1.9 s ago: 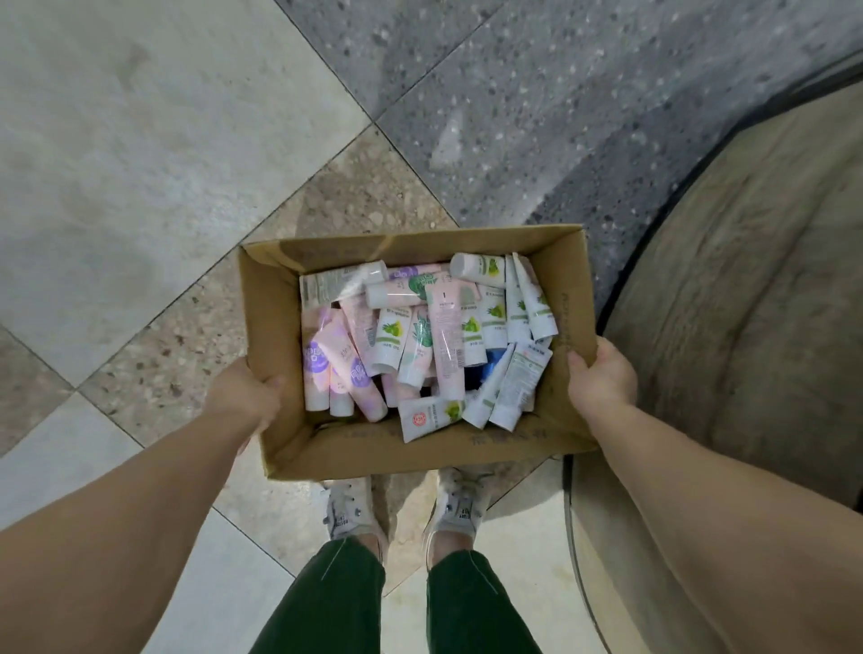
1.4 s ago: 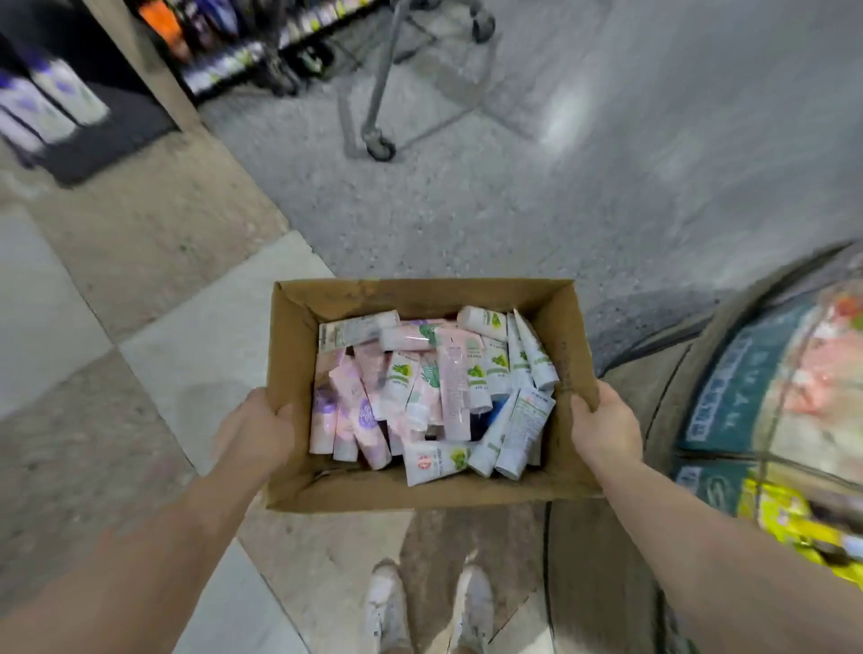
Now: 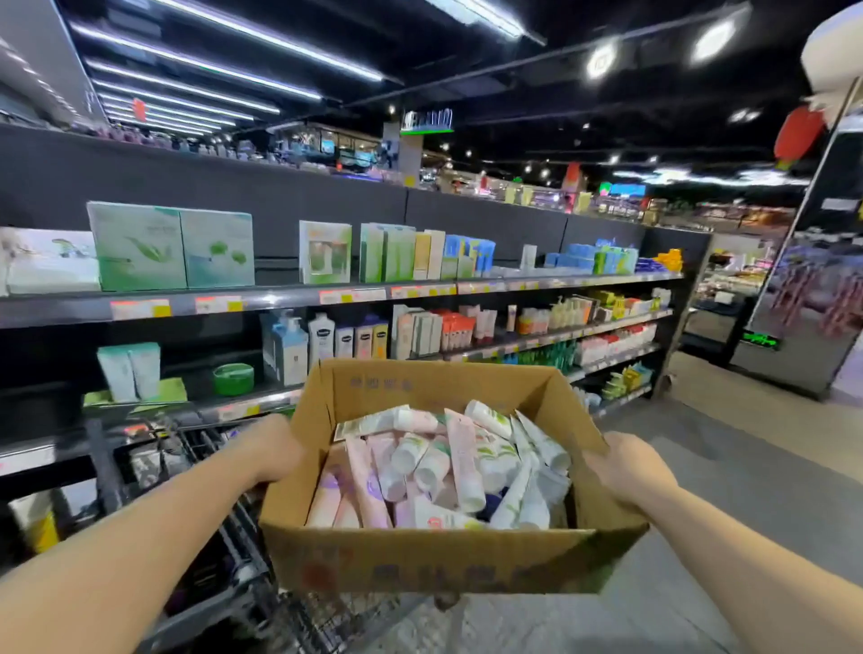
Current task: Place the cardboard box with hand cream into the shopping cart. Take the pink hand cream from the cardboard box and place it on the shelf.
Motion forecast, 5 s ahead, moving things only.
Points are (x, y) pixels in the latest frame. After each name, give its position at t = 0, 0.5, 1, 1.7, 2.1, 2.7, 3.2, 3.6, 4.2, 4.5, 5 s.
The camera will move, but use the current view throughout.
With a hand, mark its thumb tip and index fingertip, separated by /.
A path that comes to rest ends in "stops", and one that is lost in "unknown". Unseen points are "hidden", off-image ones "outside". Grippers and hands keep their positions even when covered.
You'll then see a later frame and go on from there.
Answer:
open cardboard box: (445, 479) (395, 475) (371, 474) (381, 508) (383, 499) (383, 499) (383, 499) (383, 499) (383, 499) (383, 499) hidden
pink aloe hand cream tube: (464, 458) (464, 458) (464, 458) (464, 458) (377, 480) (372, 480) (335, 524) (340, 512) (369, 405) (409, 321) (528, 267)
pink aloe hand cream tube: (434, 463) (434, 463) (434, 463) (434, 463) (434, 463) (391, 471) (372, 475) (374, 478) (392, 378) (433, 294) (562, 253)

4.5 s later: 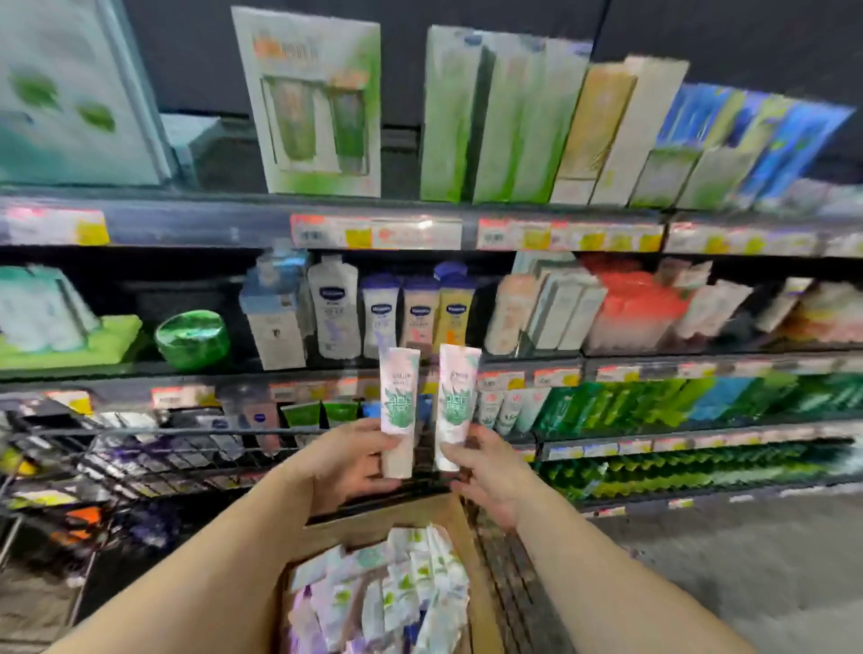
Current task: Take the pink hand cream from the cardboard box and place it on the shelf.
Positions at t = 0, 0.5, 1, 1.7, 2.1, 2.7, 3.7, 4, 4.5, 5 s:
pink aloe hand cream tube: (398, 410) outside outside outside outside outside outside outside outside outside
pink aloe hand cream tube: (456, 406) outside outside outside outside outside outside outside outside outside
left hand: (404, 443)/(412, 432) (812, 352)/(767, 335) outside outside outside outside outside outside outside outside
right hand: (440, 449)/(445, 434) (830, 366)/(832, 343) outside outside outside outside outside outside outside outside

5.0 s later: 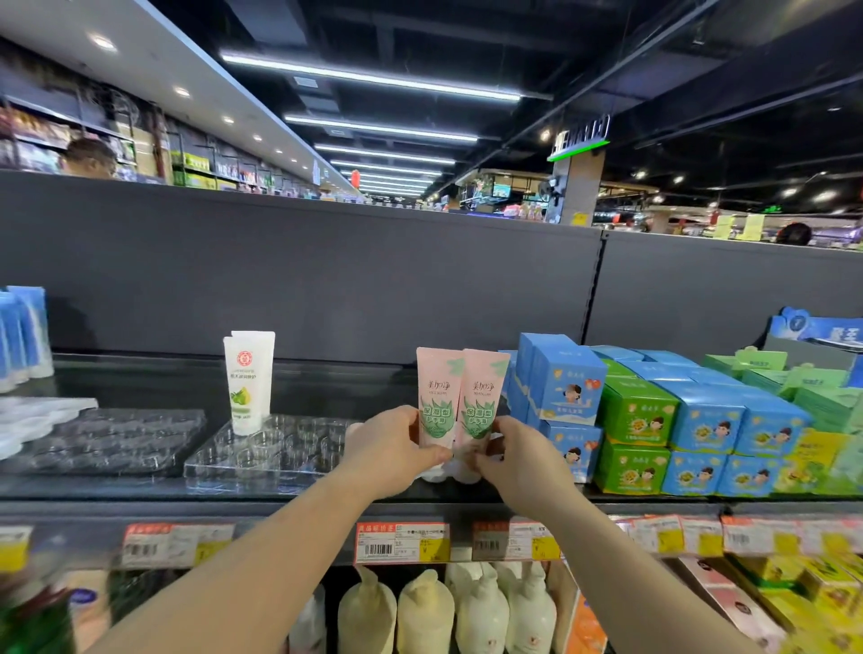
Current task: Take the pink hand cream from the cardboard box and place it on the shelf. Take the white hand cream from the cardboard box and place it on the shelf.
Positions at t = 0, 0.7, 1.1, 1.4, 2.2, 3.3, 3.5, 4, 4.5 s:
left hand: (451, 449)/(435, 424) (443, 447)/(400, 403) (359, 462)/(330, 420) outside/(2, 526) unknown
right hand: (468, 449)/(477, 430) (459, 444)/(473, 420) (457, 449)/(485, 454) (102, 581)/(172, 517) unknown

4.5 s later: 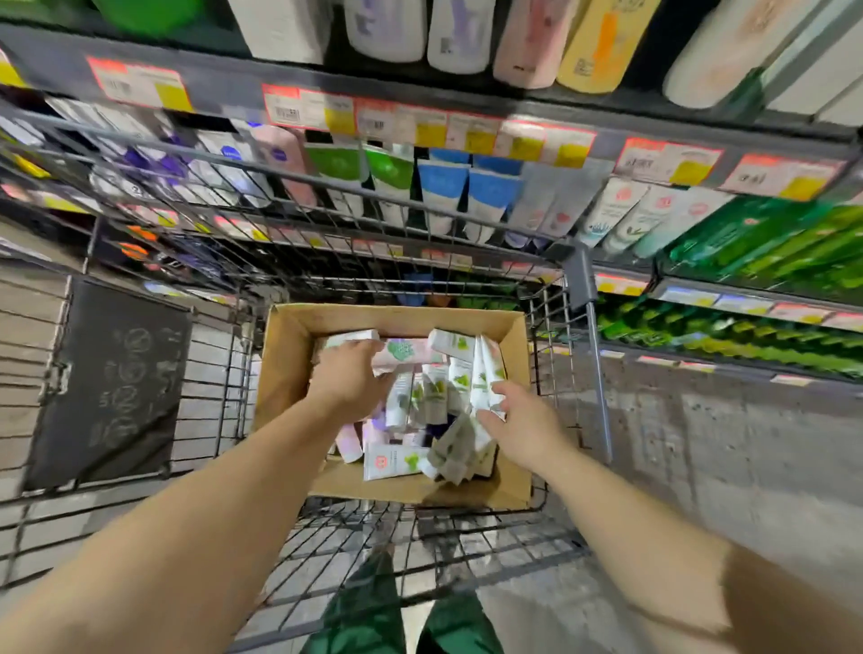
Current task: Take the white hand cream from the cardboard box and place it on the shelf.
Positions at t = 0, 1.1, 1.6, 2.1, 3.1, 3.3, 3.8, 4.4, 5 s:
pink aloe hand cream tube: (405, 352) (419, 369) (469, 373) (475, 369) hidden hidden hidden hidden hidden
white hand cream tube: (399, 399) (381, 354) (382, 379) (402, 369) hidden hidden hidden hidden hidden
left hand: (396, 368)/(377, 341) (413, 384)/(393, 394) (394, 401)/(373, 396) (411, 394)/(403, 393) unknown
right hand: (478, 405)/(491, 381) (422, 375)/(428, 378) (447, 382)/(452, 380) (456, 380)/(460, 372) unknown

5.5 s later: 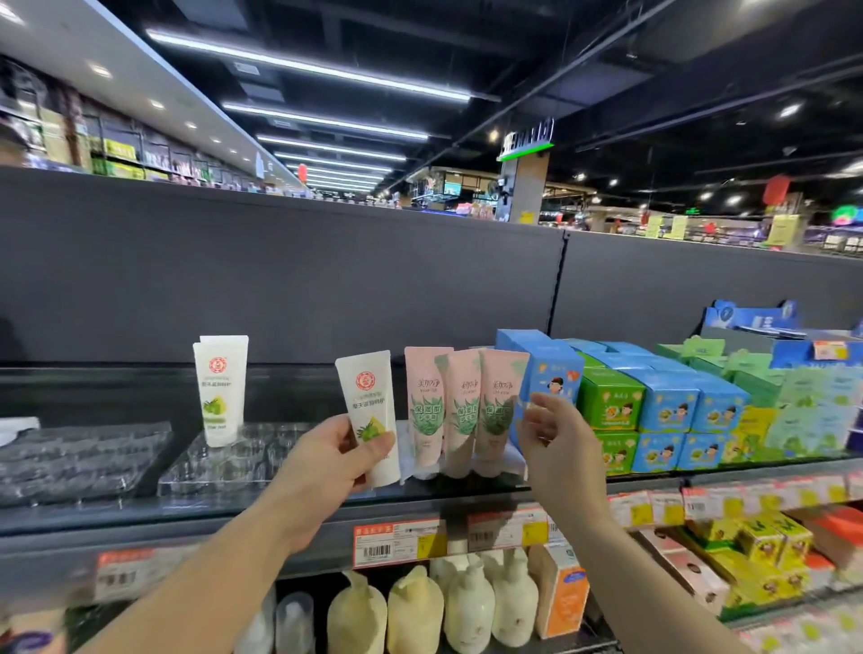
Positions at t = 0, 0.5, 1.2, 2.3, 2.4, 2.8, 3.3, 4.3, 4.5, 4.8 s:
white hand cream tube: (371, 417) (282, 410) (265, 387) stops
left hand: (388, 437)/(387, 418) (280, 425)/(290, 412) (186, 467)/(211, 460) (183, 467)/(210, 464) (181, 468)/(203, 472) (81, 542)/(115, 485) outside unknown
right hand: (521, 419)/(526, 395) (250, 459)/(269, 417) (244, 420)/(259, 390) (237, 428)/(268, 403) (240, 431)/(285, 398) (166, 495)/(219, 450) outside unknown

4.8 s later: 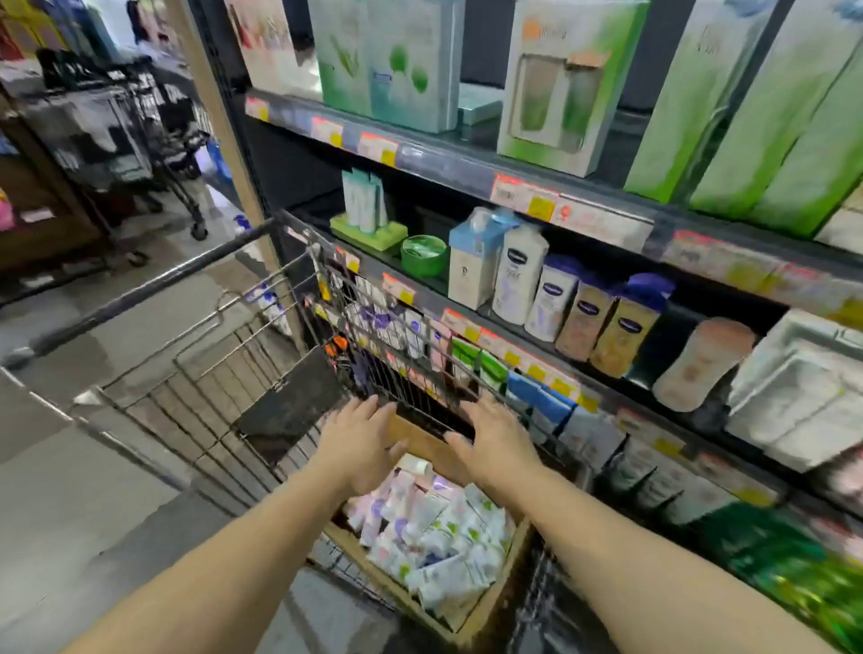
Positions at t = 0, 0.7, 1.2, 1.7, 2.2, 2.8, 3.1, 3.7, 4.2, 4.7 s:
white hand cream tube: hidden (427, 554) (449, 566) (433, 554) (443, 449) outside hidden hidden hidden hidden
white hand cream tube: hidden (451, 560) (454, 579) (445, 573) (472, 483) outside hidden hidden hidden hidden
left hand: (410, 436)/(393, 395) (414, 533)/(418, 512) (435, 564)/(431, 571) (424, 565)/(423, 577) (437, 478)/(447, 474) outside unknown
right hand: (447, 428)/(464, 396) (457, 549)/(478, 542) (452, 583)/(469, 581) (436, 571)/(437, 573) (454, 489)/(459, 486) outside unknown

